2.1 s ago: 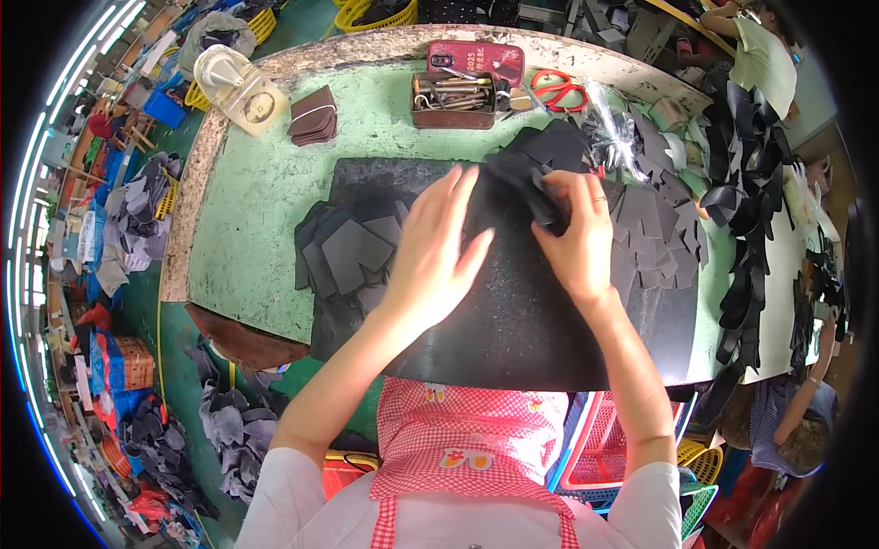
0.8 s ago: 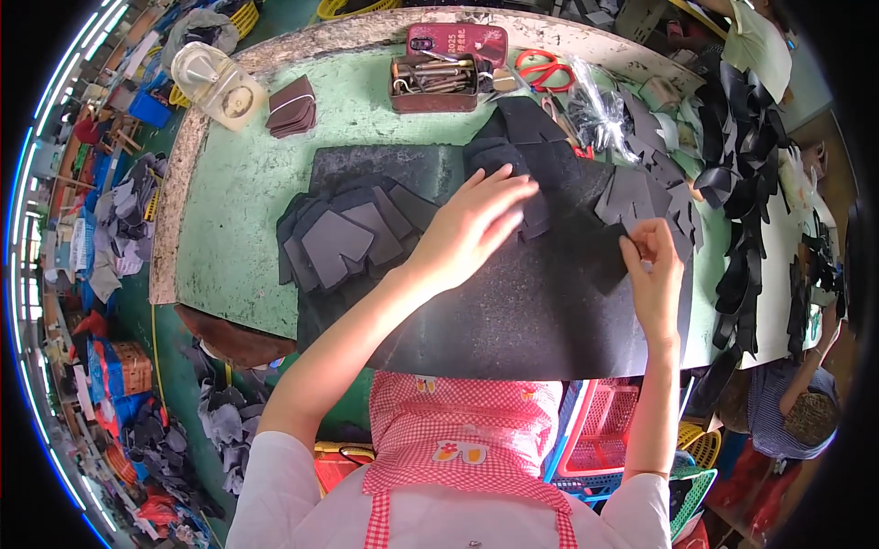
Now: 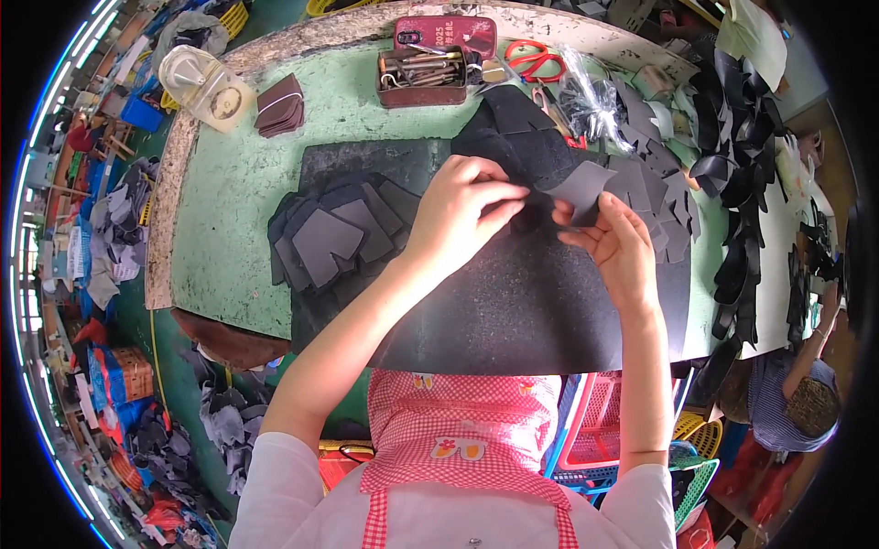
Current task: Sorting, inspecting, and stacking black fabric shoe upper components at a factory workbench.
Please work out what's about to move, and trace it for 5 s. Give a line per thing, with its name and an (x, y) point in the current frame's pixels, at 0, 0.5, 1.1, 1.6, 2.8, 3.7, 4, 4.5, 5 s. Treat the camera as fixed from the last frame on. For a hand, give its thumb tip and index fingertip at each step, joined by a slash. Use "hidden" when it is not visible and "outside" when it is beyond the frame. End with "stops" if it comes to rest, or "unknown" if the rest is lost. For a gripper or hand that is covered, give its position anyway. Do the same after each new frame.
grey notched fabric piece: (580, 188) (554, 217) (506, 288) (492, 298) (383, 245) (383, 245) hidden hidden hidden
grey notched fabric piece: hidden hidden (617, 249) (617, 249) (539, 265) (498, 281) (392, 233) (378, 226) (378, 226)
grey notched fabric piece: hidden hidden hidden hidden hidden hidden hidden (628, 196) (585, 189)
black fabric shoe upper: (533, 206) (495, 286) (502, 245) (491, 265) (363, 208) (363, 208) hidden hidden hidden
black fabric shoe upper: hidden hidden (501, 190) (501, 190) (488, 288) (501, 241) (383, 198) (373, 185) (373, 185)
black fabric shoe upper: hidden hidden hidden hidden hidden (492, 175) (492, 175) (511, 171) (496, 232)
left hand: (512, 209)/(518, 194) (489, 328)/(492, 304) (478, 313)/(461, 313) (486, 297)/(470, 218) (502, 296)/(491, 274) (473, 288)/(476, 243) (389, 231)/(382, 172) (513, 180)/(512, 174) (495, 288)/(494, 283)
right hand: (601, 193)/(578, 196) (591, 211)/(570, 212) (524, 287)/(535, 293) (520, 290)/(531, 262) (535, 257)/(542, 246) (526, 283)/(538, 257) (615, 214)/(628, 192) (647, 191)/(658, 190) (619, 186)/(607, 188)

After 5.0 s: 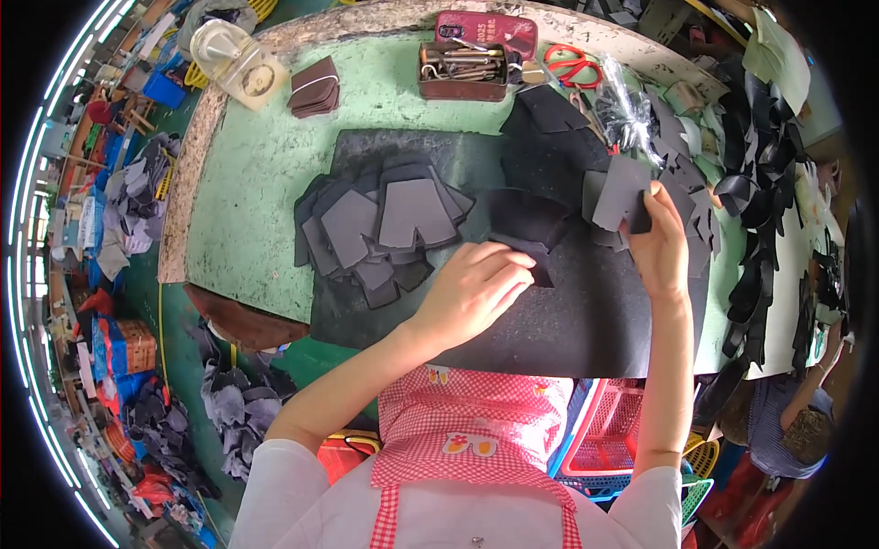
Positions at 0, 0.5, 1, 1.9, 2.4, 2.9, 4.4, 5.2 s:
grey notched fabric piece: (625, 194) (578, 165) (517, 253) (498, 323) (383, 237) (383, 237) hidden hidden
grey notched fabric piece: hidden hidden hidden hidden (647, 243) (579, 229) (430, 243) (430, 243)
grey notched fabric piece: hidden hidden hidden hidden hidden hidden (606, 259) (521, 315)
black fabric shoe upper: (527, 231) (526, 264) (524, 300) (524, 263) (438, 198) hidden hidden hidden
black fabric shoe upper: hidden hidden hidden hidden (558, 154) (565, 167) (413, 202) (413, 202)
black fabric shoe upper: hidden hidden hidden hidden hidden hidden (528, 293) (523, 277)
left hand: (521, 286)/(522, 281) (489, 108)/(492, 116) (515, 269)/(497, 277) (516, 292)/(516, 218) (564, 219)/(571, 168) (574, 179)/(567, 175) (529, 353)/(530, 336) (503, 324)/(486, 315)
right hand: (647, 196)/(636, 197) (611, 159)/(599, 146) (551, 269)/(554, 270) (545, 300)/(554, 271) (661, 226)/(668, 205) (585, 237)/(584, 209) (598, 257)/(605, 244) (541, 325)/(554, 326)

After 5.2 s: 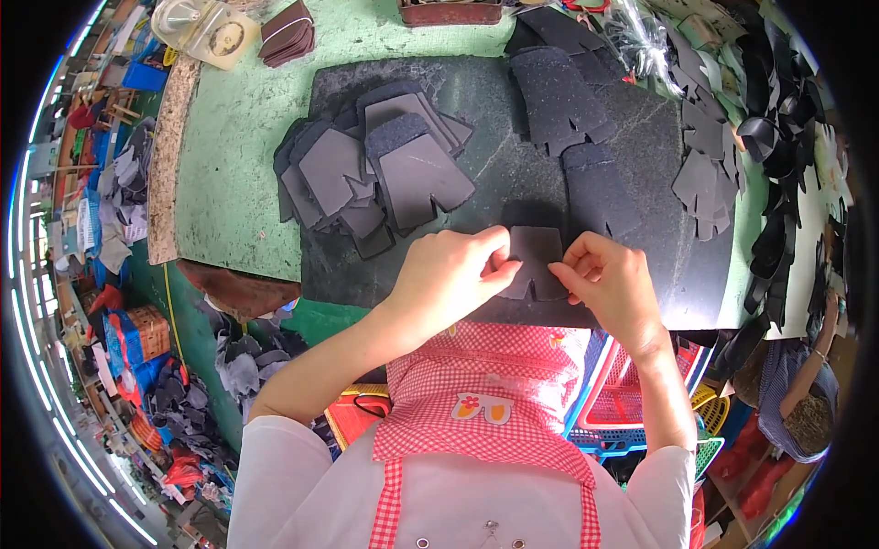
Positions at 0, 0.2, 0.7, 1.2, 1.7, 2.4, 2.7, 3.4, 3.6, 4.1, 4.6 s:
grey notched fabric piece: (533, 261) (515, 247) (467, 212) (418, 179) (418, 179) (418, 179) (418, 179) hidden hidden hidden hidden
grey notched fabric piece: (700, 183) (700, 183) (694, 181) (693, 194) (567, 234) (563, 272) (561, 285) (385, 156) stops
grey notched fabric piece: hidden hidden hidden hidden (705, 185) (705, 185) (698, 181) (690, 201) (684, 210) (643, 185) (552, 238)
black fabric shoe upper: (532, 215) (536, 214) (469, 175) (389, 136) (389, 136) (389, 136) (389, 136) hidden hidden hidden hidden
black fabric shoe upper: (600, 189) (600, 189) (600, 189) (557, 231) (549, 272) (583, 211) (556, 244) (353, 125) stops
black fabric shoe upper: hidden hidden hidden (564, 101) (564, 101) (564, 101) (564, 101) (564, 101) (582, 101) (558, 229) (375, 122)
left hand: (511, 270)/(492, 260) (544, 310)/(568, 252) (464, 226)/(475, 164) (523, 279)/(544, 263) (540, 239)/(522, 242) (555, 308)/(592, 236) (525, 325)/(553, 305) (560, 157)/(562, 115) (602, 143)/(597, 128) (544, 297)/(572, 255) (527, 236)/(509, 240)
right hand: (554, 270)/(569, 271) (579, 254)/(597, 249) (694, 195)/(715, 172) (700, 200)/(718, 185) (582, 252)/(587, 253) (594, 242)/(609, 241) (696, 194)/(715, 179) (690, 196)/(684, 190) (676, 199)/(664, 192) (642, 177)/(630, 188) (570, 251)/(581, 262)

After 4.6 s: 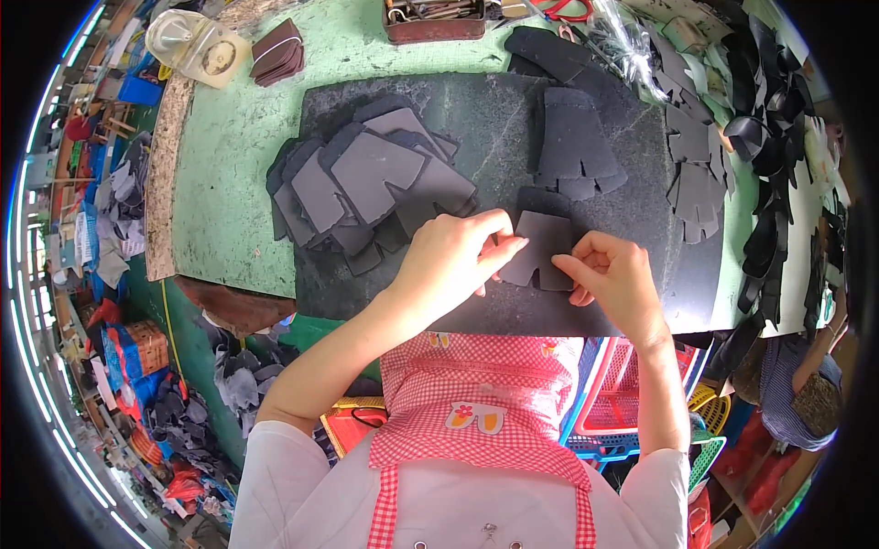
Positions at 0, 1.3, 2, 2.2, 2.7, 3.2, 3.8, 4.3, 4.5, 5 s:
grey notched fabric piece: (538, 250) (412, 168) (412, 168) (412, 168) (412, 168) (412, 168) (412, 168) (412, 168) (412, 168) hidden
grey notched fabric piece: hidden (703, 202) (697, 202) (693, 200) (704, 201) (610, 200) (537, 264) (519, 270) (540, 272) (473, 217)
black fabric shoe upper: (577, 135) (583, 135) (530, 84) (466, 100) (485, 83) hidden hidden hidden hidden hidden
black fabric shoe upper: hidden hidden (575, 145) (575, 145) (575, 145) (570, 134) (512, 228) (512, 228) (529, 228) (445, 173)
left hand: (517, 247)/(500, 252) (579, 167)/(588, 145) (532, 111)/(520, 98) (543, 156)/(538, 114) (513, 92)/(507, 72) (555, 117)/(550, 99) (512, 279)/(488, 288) (499, 293)/(476, 298) (520, 301)/(514, 261) (435, 244)/(465, 194)
right hand: (561, 260)/(572, 270) (708, 200)/(715, 205) (699, 206)/(715, 208) (694, 208)/(708, 196) (713, 215)/(718, 218) (625, 206)/(595, 171) (559, 273)/(562, 279) (540, 278)/(553, 284) (553, 275)/(567, 271) (699, 216)/(714, 206)

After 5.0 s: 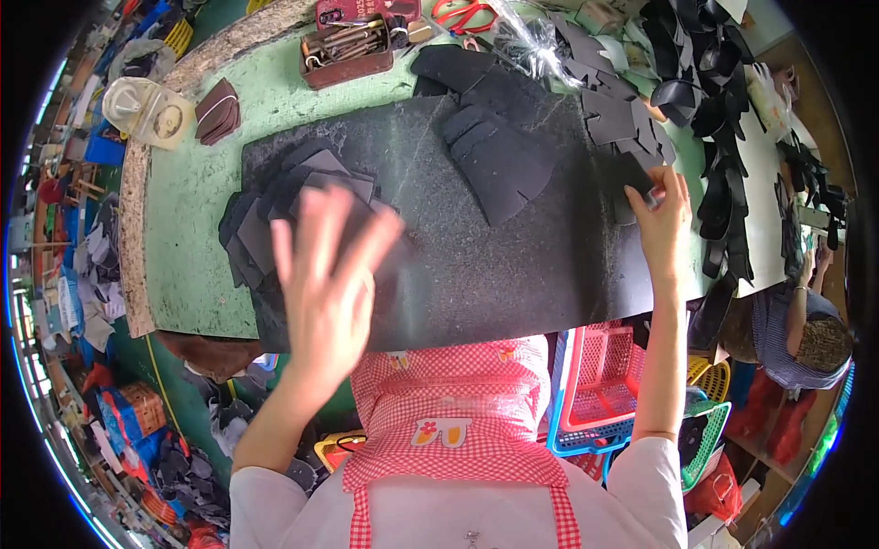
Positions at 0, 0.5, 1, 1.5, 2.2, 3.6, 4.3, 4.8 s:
grey notched fabric piece: (391, 241) (320, 204) (320, 204) (320, 204) hidden hidden hidden hidden
grey notched fabric piece: (632, 185) (591, 179) (482, 258) (473, 262) hidden (336, 208) hidden hidden
grey notched fabric piece: hidden hidden (623, 191) (623, 191) (629, 196) (473, 262) (383, 227) (327, 205)
grey notched fabric piece: hidden hidden hidden hidden hidden (602, 116) (618, 125) (573, 238)
black fabric shoe upper: (361, 206) (290, 178) (290, 178) (290, 178) hidden hidden hidden hidden
black fabric shoe upper: (504, 169) (506, 153) (466, 219) (466, 219) (466, 219) (466, 219) hidden hidden
black fabric shoe upper: hidden hidden hidden hidden hidden (527, 181) (527, 181) (510, 169)
left hand: (366, 272)/(382, 222) (488, 154)/(485, 141) (464, 265)/(444, 266) (467, 273)/(445, 277) (400, 257)/(381, 195) (464, 279)/(442, 286) (385, 267)/(401, 223) (528, 201)/(533, 184)
right hand: (637, 194)/(651, 180) (597, 177)/(592, 167) (500, 254)/(499, 255) (495, 272)/(514, 280) (634, 196)/(651, 191) (501, 261)/(513, 267) (625, 131)/(641, 120) (579, 196)/(570, 207)

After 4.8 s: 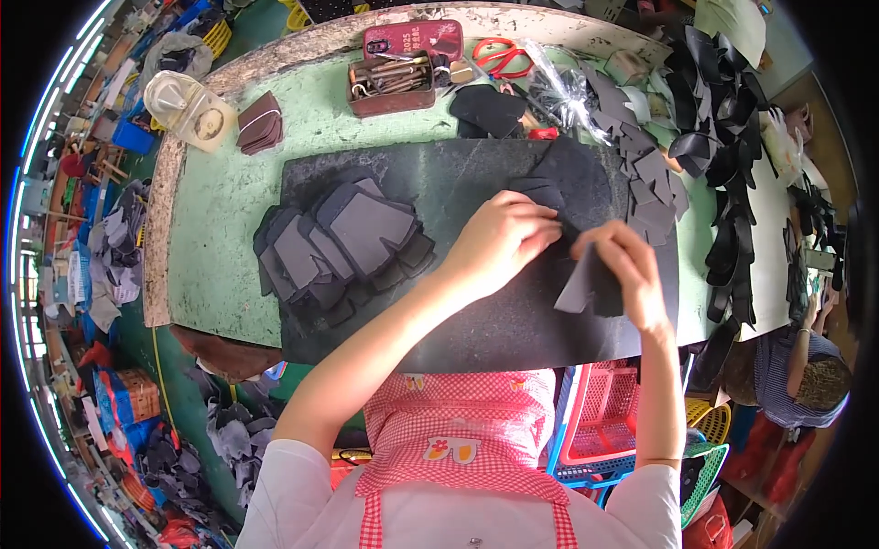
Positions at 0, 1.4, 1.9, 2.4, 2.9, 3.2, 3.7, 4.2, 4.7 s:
grey notched fabric piece: (591, 281) hidden (389, 243) (405, 251) stops
grey notched fabric piece: hidden hidden hidden (640, 169) (651, 180) (564, 241) (550, 305) (519, 329) (542, 314)
black fabric shoe upper: (538, 213) (539, 287) (467, 251) (385, 213) stops
black fabric shoe upper: hidden (543, 219) (543, 219) (525, 231) (537, 217) (514, 182) (502, 317) (527, 286) (547, 274)
left hand: (552, 243)/(557, 228) (528, 375)/(549, 305) (490, 297)/(492, 222) (523, 277)/(536, 247) (527, 207)/(520, 196) (501, 184)/(497, 171) (513, 329)/(504, 306) (495, 332)/(474, 330) (523, 391)/(556, 331)
right hand: (598, 242)/(590, 251) (560, 311)/(572, 307) (659, 185)/(672, 180) (651, 180)/(657, 153) (658, 172)/(668, 156) (557, 243)/(554, 230) (530, 298)/(537, 277) (534, 337)/(544, 346) (582, 279)/(598, 285)

